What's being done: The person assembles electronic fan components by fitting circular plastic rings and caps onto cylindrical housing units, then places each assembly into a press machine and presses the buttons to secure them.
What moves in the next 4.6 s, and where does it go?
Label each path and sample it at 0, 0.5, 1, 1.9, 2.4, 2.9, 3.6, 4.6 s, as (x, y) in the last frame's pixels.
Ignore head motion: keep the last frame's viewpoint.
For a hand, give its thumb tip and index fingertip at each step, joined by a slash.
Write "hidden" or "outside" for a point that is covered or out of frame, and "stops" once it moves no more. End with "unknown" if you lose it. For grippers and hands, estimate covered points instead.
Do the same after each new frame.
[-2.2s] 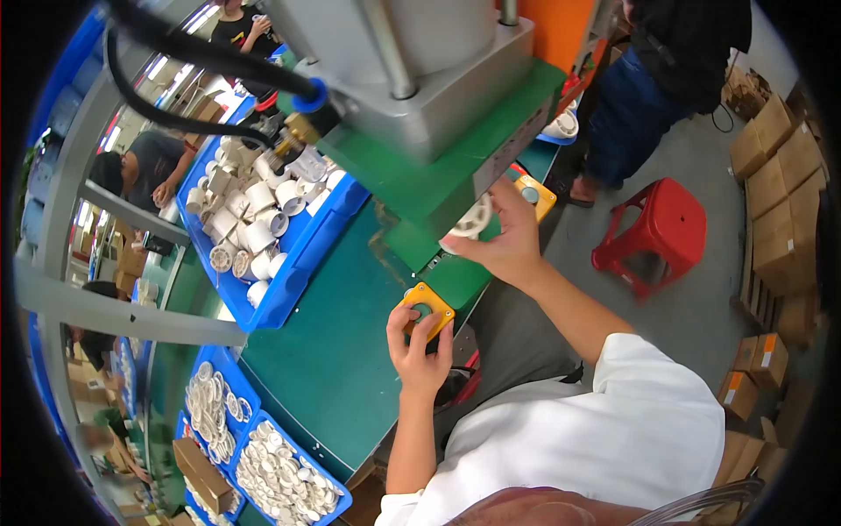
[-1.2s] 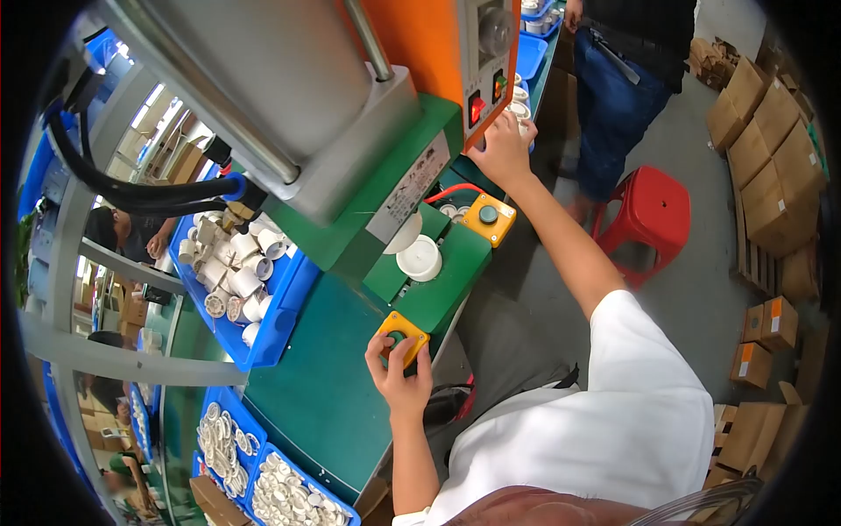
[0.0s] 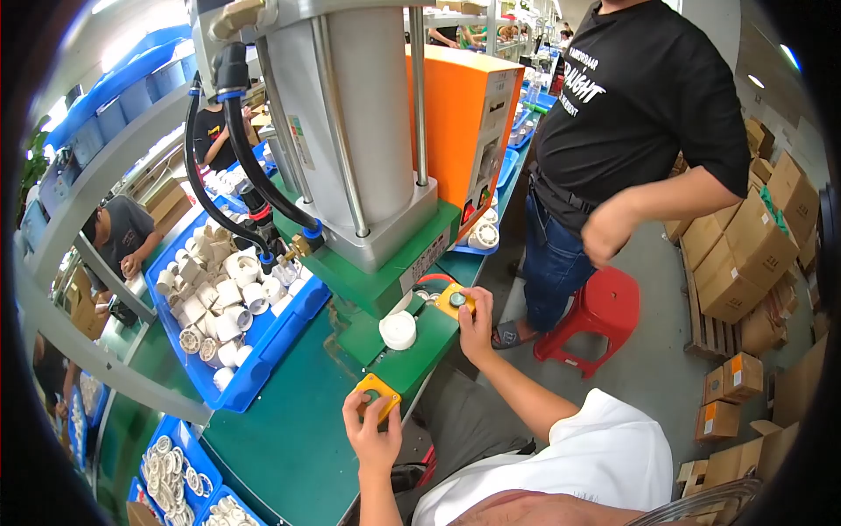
white cylindrical fan housing: hidden hidden hidden hidden hidden hidden (224, 305) (269, 420)
left hand: (395, 408)/(387, 401) (393, 408)/(387, 401) (394, 405)/(383, 398) (305, 521)/(290, 516) (234, 374)/(214, 360) (246, 353)/(215, 323) (242, 344)/(218, 314) (291, 436)/(259, 408)
right hand: (460, 307)/(463, 292) (461, 307)/(463, 293) (465, 305)/(464, 291) (332, 426)/(311, 415) (245, 357)/(232, 301) (250, 345)/(232, 300) (228, 336)/(221, 308) (282, 445)/(258, 409)

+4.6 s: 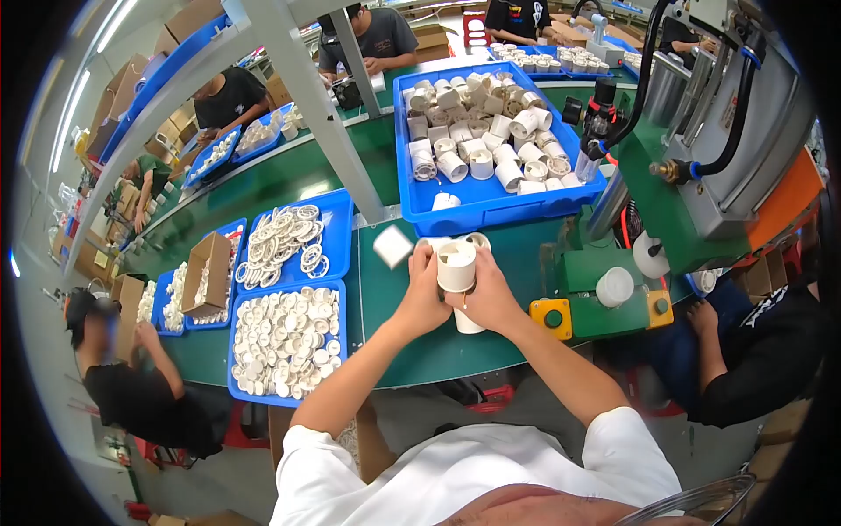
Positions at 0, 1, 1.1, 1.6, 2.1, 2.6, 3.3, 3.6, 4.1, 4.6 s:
white cylindrical fan housing: (456, 266) (415, 303) (417, 307) (418, 310) (418, 310) (418, 310) (418, 310) (414, 314) (420, 343) (420, 341)
white cylindrical fan housing: hidden (462, 273) (462, 273) (465, 279) (462, 288) stops
white cylindrical fan housing: (393, 246) (393, 246) (393, 246) (393, 246) (393, 246) (390, 272) (379, 275) stops
left hand: (456, 293)/(458, 251) (431, 313)/(405, 277) (430, 317)/(409, 280) (417, 290)/(418, 258) (441, 263)/(431, 229) (399, 265)/(392, 240) (348, 258)/(343, 255) (415, 331)/(403, 313) (395, 336)/(396, 333) unknown
right hand: (447, 294)/(454, 251) (477, 320)/(483, 264) (477, 318)/(485, 259) (469, 288)/(485, 274) (456, 295)/(467, 273) (469, 257)/(475, 226) (443, 324)/(425, 305) (420, 329)/(411, 301) (423, 358)/(411, 334) unknown

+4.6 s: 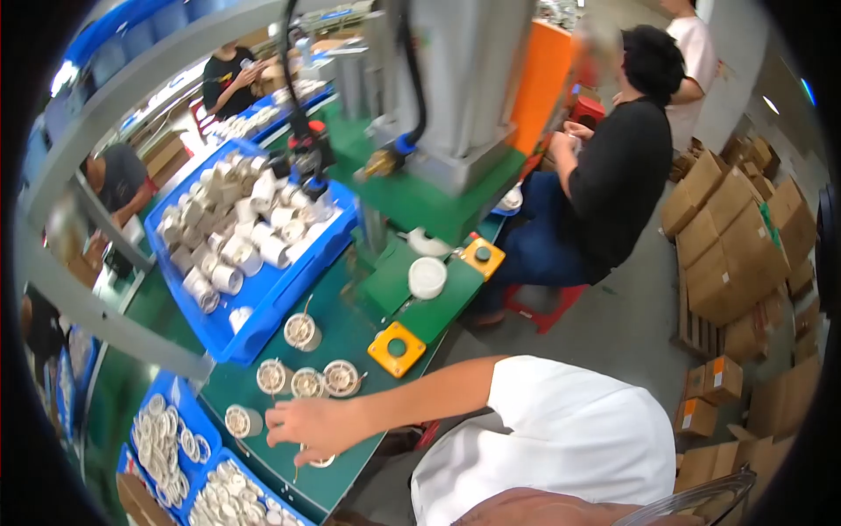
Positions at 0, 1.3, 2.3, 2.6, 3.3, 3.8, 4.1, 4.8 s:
white slotted plastic ring: hidden (199, 429) (357, 420) (359, 416) (346, 424) (328, 442) (328, 443) (331, 449)
small round white cap: hidden (238, 520) (305, 465) (310, 472) (319, 449) (316, 449) (314, 450) (325, 447)

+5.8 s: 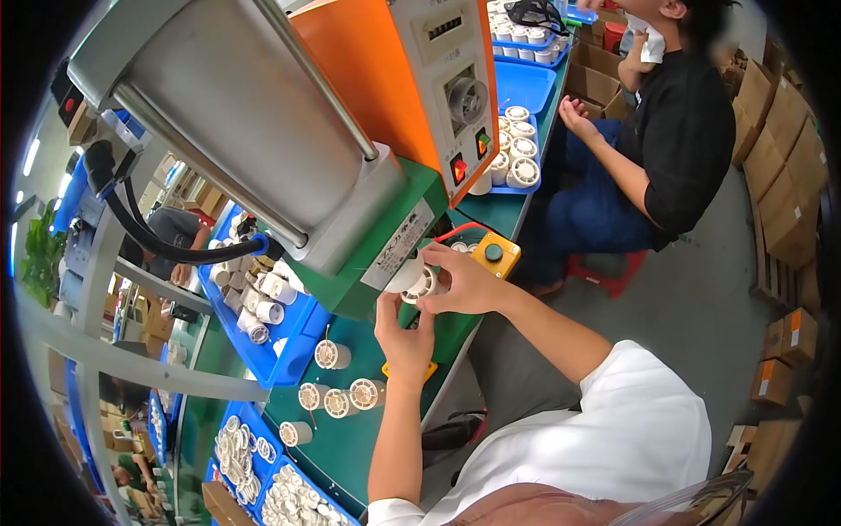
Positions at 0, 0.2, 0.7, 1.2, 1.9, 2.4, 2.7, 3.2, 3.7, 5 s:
white cylindrical fan housing: (418, 284) (420, 287) (428, 292) (428, 292) (486, 248) hidden hidden hidden hidden hidden
white cylindrical fan housing: (367, 393) (367, 393) (367, 393) (367, 393) (367, 393) (367, 393) (367, 393) (373, 401) (374, 438) (362, 450)
white slotted plastic ring: (417, 284) (417, 286) (429, 288) (452, 269) (489, 239) hidden hidden hidden hidden hidden
small round white cap: (415, 283) (417, 284) hidden hidden (485, 240) hidden hidden hidden hidden hidden
left hand: (432, 301)/(403, 283) (429, 330)/(400, 311) (428, 373)/(414, 361) (441, 360)/(413, 337) (434, 390)/(427, 379) (419, 408)/(414, 401) (361, 421)/(338, 414) (375, 412)/(367, 403) (346, 435)/(342, 431) (320, 501)/(309, 496)
right hand: (420, 306)/(411, 268) (436, 306)/(425, 263) (479, 281)/(474, 258) (462, 301)/(461, 274) (473, 267)/(491, 222) (504, 150)/(507, 131) (508, 182)/(513, 172) (388, 420)/(360, 395) (377, 453)/(351, 435) (260, 446)/(254, 442)

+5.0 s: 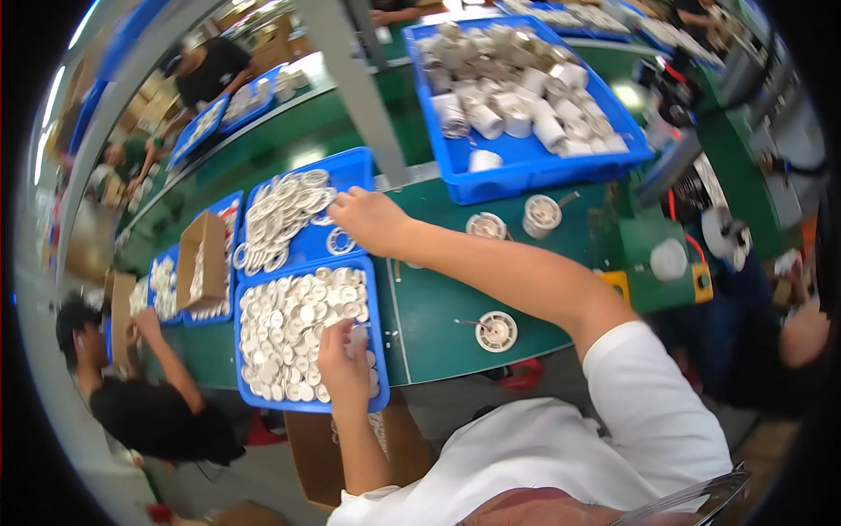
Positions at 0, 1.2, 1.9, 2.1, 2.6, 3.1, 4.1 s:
white cylindrical fan housing: (495, 331) (495, 331) (500, 325) (500, 327) (502, 328) (502, 329) (675, 259)
white slotted plastic ring: (323, 210) (517, 311) (499, 324) (501, 327) (502, 327) (502, 329) (670, 255)
small round white cap: (352, 329) (493, 332) (499, 326) (500, 326) (501, 327) (502, 327) (687, 255)
left hand: (361, 340)/(355, 327) (493, 347)/(494, 331) (511, 341)/(478, 305) (512, 340)/(481, 307) (509, 340)/(485, 309) (512, 341)/(488, 308) (681, 276)/(679, 243)
right hand: (351, 228)/(347, 219) (527, 330)/(523, 300) (488, 345)/(502, 305) (489, 345)/(503, 306) (486, 348)/(506, 306) (489, 347)/(507, 305) (677, 275)/(686, 249)

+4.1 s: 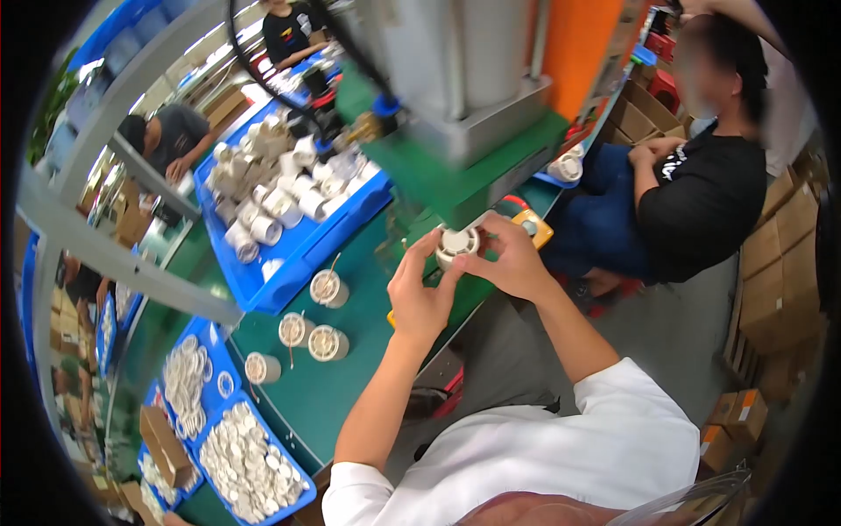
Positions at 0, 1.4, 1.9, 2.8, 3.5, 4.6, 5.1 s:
white cylindrical fan housing: (327, 343) (327, 343) (327, 343) (327, 343) (327, 343) (364, 378) (365, 374)
left hand: (460, 263)/(434, 239) (437, 332)/(427, 315) (437, 337)/(428, 319) (479, 290)/(445, 243) (360, 364)/(352, 355) (375, 384)/(347, 356) (356, 361)/(350, 348)
right hand: (456, 265)/(457, 230) (523, 247)/(523, 228) (526, 248)/(517, 230) (451, 254)/(462, 213) (530, 132)/(539, 114) (406, 376)/(389, 345) (367, 395)/(342, 328)

